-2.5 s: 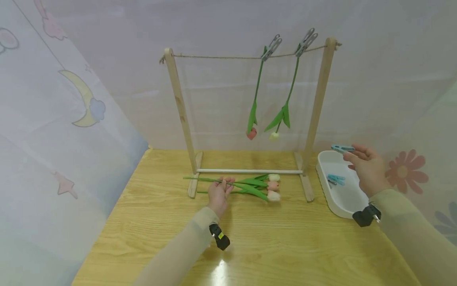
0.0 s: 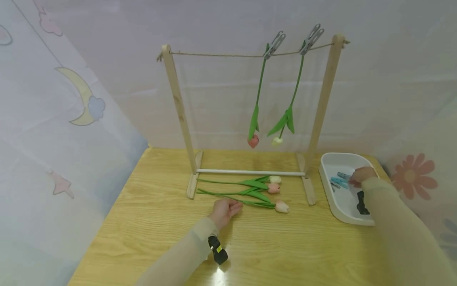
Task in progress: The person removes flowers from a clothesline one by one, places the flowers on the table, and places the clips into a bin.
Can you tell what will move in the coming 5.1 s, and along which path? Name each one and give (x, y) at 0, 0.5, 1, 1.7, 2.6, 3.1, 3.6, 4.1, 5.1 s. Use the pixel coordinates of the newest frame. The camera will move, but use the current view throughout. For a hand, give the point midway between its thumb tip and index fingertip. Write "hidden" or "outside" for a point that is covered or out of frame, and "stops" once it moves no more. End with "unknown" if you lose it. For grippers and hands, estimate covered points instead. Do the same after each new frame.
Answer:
left hand: (240, 202) (239, 203) (234, 197) (226, 178) (224, 147) (226, 137) (230, 128) (236, 120) (248, 111)

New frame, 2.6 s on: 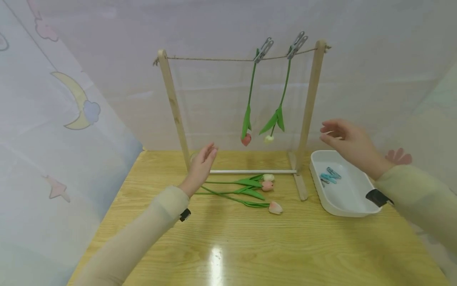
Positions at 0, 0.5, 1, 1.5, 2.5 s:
left hand: (219, 146) (220, 137) (224, 128) (229, 121) (240, 111)
right hand: (327, 129) (323, 126) (314, 117) (306, 99) (290, 62)

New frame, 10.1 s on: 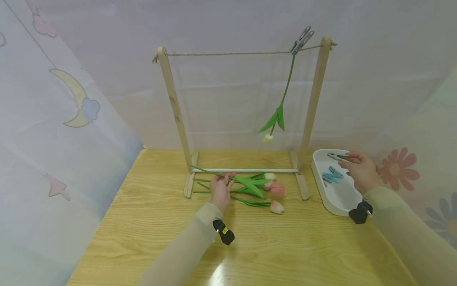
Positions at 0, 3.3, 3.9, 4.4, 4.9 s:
dark pink tulip: (239, 180) (241, 192) stops
gray clip: (339, 157) (343, 172) stops
left hand: (231, 175) (226, 193) (221, 184) (226, 183) (229, 177)

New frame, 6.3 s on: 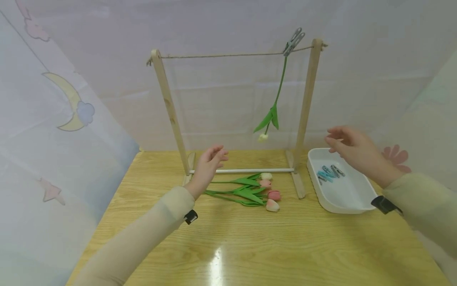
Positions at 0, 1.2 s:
left hand: (228, 148) (253, 131)
right hand: (333, 135) (319, 95)

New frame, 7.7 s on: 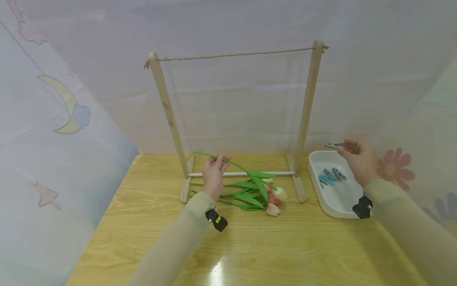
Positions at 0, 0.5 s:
white tulip: (247, 171) (242, 180)
gray clip: (336, 146) (338, 156)
left hand: (226, 155) (219, 167)
right hand: (347, 143) (348, 154)

